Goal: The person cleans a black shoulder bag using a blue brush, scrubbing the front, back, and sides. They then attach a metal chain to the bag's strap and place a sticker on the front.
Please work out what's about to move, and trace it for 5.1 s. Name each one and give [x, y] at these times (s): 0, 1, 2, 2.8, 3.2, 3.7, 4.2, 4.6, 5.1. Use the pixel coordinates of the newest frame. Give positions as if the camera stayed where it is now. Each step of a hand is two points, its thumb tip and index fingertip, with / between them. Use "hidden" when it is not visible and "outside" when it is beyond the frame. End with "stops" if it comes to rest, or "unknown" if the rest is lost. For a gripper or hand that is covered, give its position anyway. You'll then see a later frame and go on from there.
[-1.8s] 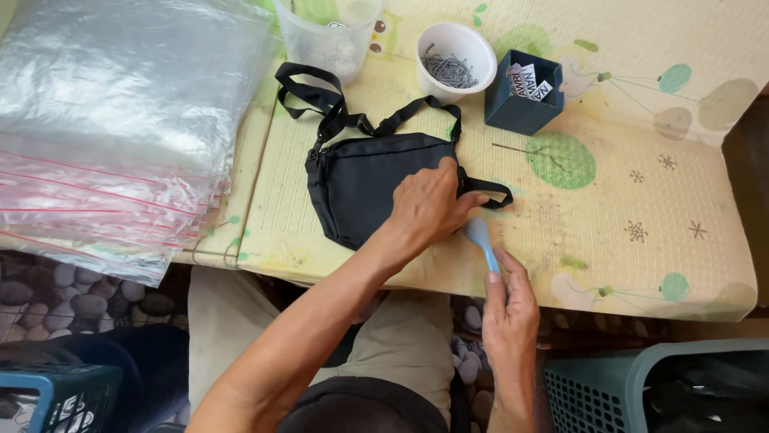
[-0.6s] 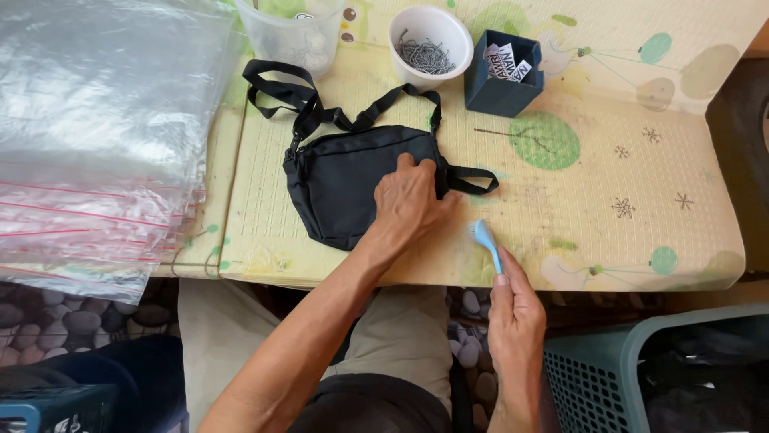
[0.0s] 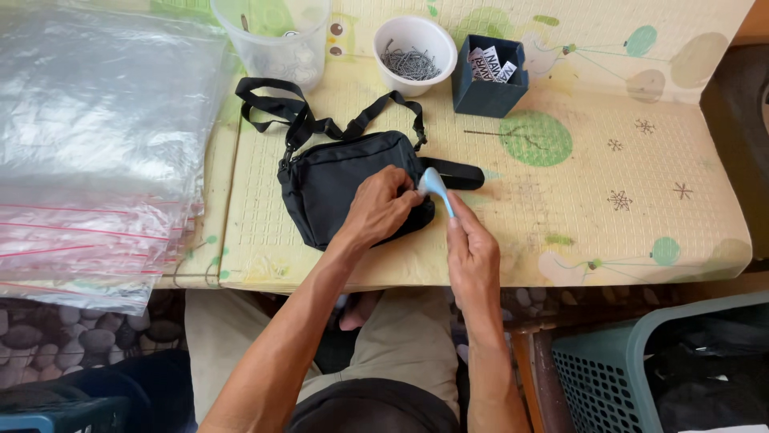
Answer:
black shoulder bag: [353, 189] [357, 189] [380, 200] [381, 198] [381, 198] [375, 197] [364, 198] [370, 190] [379, 191]
light blue brush: [440, 192] [447, 208] [364, 187] [330, 167] [337, 157] [303, 169] [318, 173] [316, 162] [320, 178]
left hand: [418, 194]/[410, 199] [419, 191]/[413, 196] [326, 203]/[269, 165] [318, 180]/[283, 173] [307, 152]/[302, 151] [279, 141]/[287, 151] [290, 153]/[280, 152] [271, 156]/[247, 123] [271, 159]/[262, 129]
right hand: [456, 224]/[447, 196] [464, 236]/[451, 203] [386, 223]/[371, 192] [344, 185]/[335, 159] [353, 181]/[345, 156] [332, 197]/[312, 173] [340, 196]/[328, 175] [337, 186]/[328, 161] [343, 193]/[326, 173]

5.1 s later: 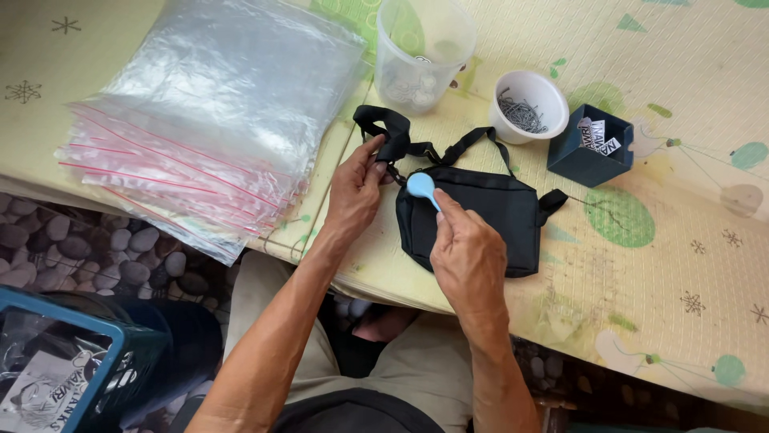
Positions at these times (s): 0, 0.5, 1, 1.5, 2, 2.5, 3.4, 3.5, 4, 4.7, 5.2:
light blue brush: [429, 195] [418, 190] [436, 169] [448, 185] [538, 201] [431, 215] [564, 206] [552, 204] [585, 232] [578, 203] [563, 216]
left hand: [378, 164]/[381, 135] [378, 164]/[382, 135] [383, 178]/[388, 139] [378, 161]/[379, 133] [382, 166]/[387, 138] [395, 176]/[398, 150] [420, 179]/[412, 132] [477, 223]/[484, 192] [537, 219]/[520, 179] [510, 227]/[499, 207] [509, 224]/[499, 218]
right hand: [447, 215]/[435, 192] [435, 213]/[423, 188] [450, 188]/[441, 164] [460, 211]/[455, 187] [543, 230]/[544, 208] [453, 236]/[437, 216] [571, 234]/[568, 206] [563, 229]/[557, 203] [597, 261]/[593, 233] [582, 227]/[583, 203] [577, 245]/[565, 214]

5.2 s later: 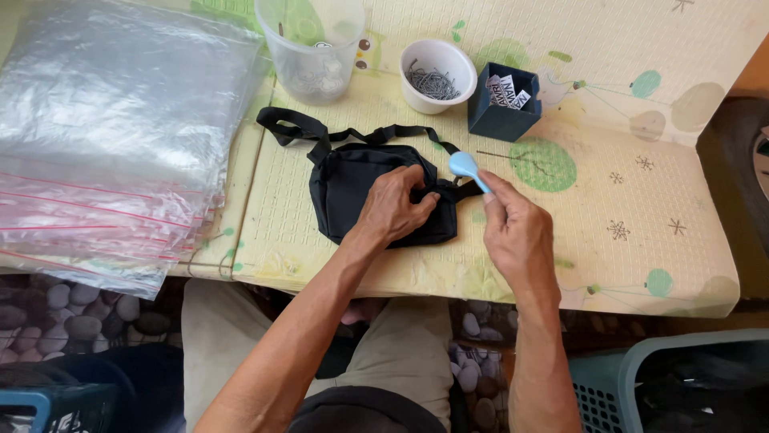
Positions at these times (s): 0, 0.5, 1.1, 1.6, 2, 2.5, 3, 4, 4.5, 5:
black shoulder bag: [382, 195] [382, 194] [381, 191] [384, 193] [382, 195] [386, 196] [390, 188] [386, 172] [385, 171] [380, 165]
light blue brush: [473, 174] [466, 181] [465, 175] [464, 199] [484, 228] [499, 216] [468, 147] [516, 159] [500, 194] [526, 211]
left hand: [432, 193]/[422, 189] [432, 193]/[422, 191] [435, 192]/[422, 186] [401, 167]/[396, 130] [408, 169]/[406, 141] [344, 199]/[294, 168] [345, 181]/[336, 153] [315, 199]/[323, 195] [306, 138]/[312, 158] [405, 230]/[413, 234]
right hand: [490, 200]/[475, 172] [482, 205]/[472, 182] [479, 201]/[467, 176] [486, 224]/[478, 200] [503, 256]/[494, 230] [503, 239]/[506, 226] [454, 159]/[455, 169] [504, 175]/[511, 183] [486, 188]/[492, 181] [428, 181]/[441, 161]

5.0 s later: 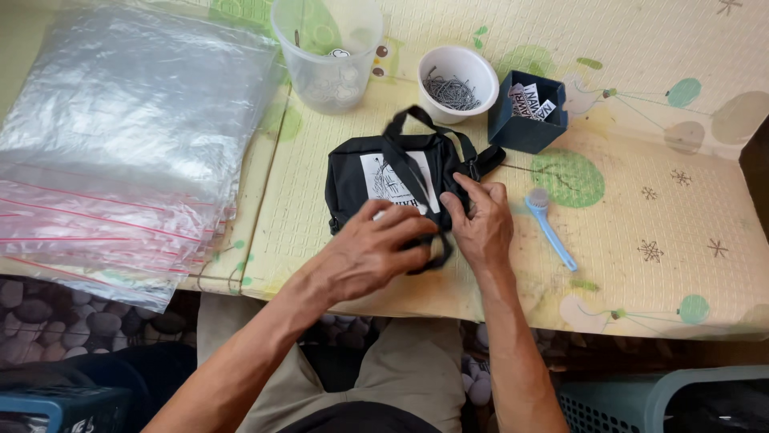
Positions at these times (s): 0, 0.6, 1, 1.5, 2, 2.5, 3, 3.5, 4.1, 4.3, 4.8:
left hand: [416, 250]/[425, 255] [385, 225]/[376, 211] [392, 221]/[382, 222] [395, 208]/[390, 215] [376, 190]/[381, 196] [385, 198]/[382, 205] [392, 213]/[383, 215] [394, 220]/[388, 221] [431, 226]/[431, 223] [431, 201]/[419, 198] [426, 208]/[419, 205]
right hand: [443, 195]/[457, 175] [421, 212]/[419, 199] [532, 274]/[530, 265] [440, 220]/[433, 217] [372, 241]/[369, 241] [350, 232]/[369, 237] [387, 234]/[392, 242] [403, 231]/[406, 240] [451, 231]/[452, 231] [440, 232]/[442, 221] [432, 239]/[443, 235]

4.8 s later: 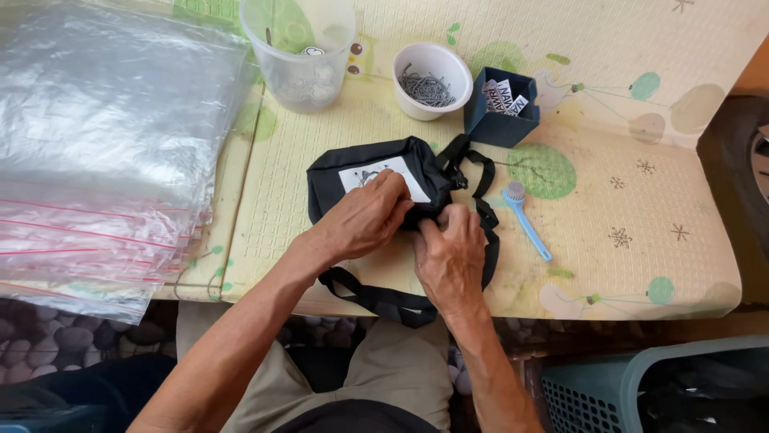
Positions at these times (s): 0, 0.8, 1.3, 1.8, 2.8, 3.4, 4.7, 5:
right hand: [414, 235]/[424, 231] [386, 321]/[396, 278] [450, 251]/[435, 247] [417, 218]/[422, 217] [420, 228]/[411, 225] [422, 216]/[418, 215] [467, 185]/[452, 150] [494, 182]/[498, 167]

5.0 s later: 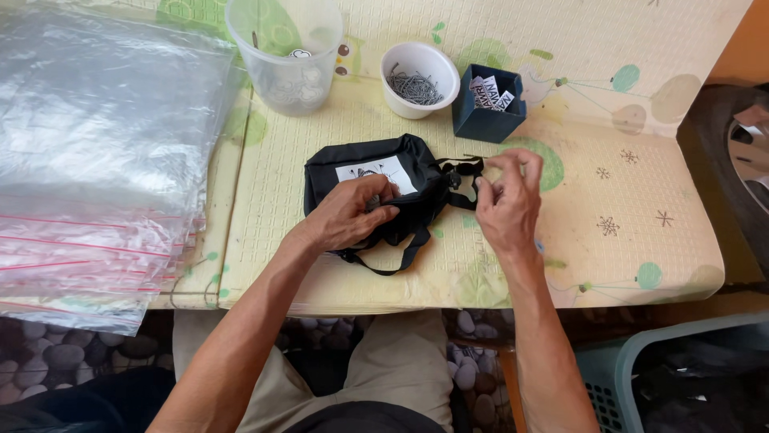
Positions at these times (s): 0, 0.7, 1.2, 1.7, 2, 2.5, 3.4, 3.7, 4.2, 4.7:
left hand: [395, 209]/[386, 210] [400, 210]/[389, 210] [401, 213]/[390, 213] [401, 214]/[390, 214] [405, 224]/[393, 216] [413, 237]/[401, 233] [409, 218]/[399, 216] stops
right hand: [484, 178]/[488, 163] [430, 231]/[431, 218] [417, 212]/[417, 204] [420, 214]/[419, 214] [426, 211]/[423, 213] [380, 245]/[382, 212] [390, 241]/[414, 229] [413, 229]/[421, 222] [405, 238]/[406, 240] [397, 237]/[414, 253]

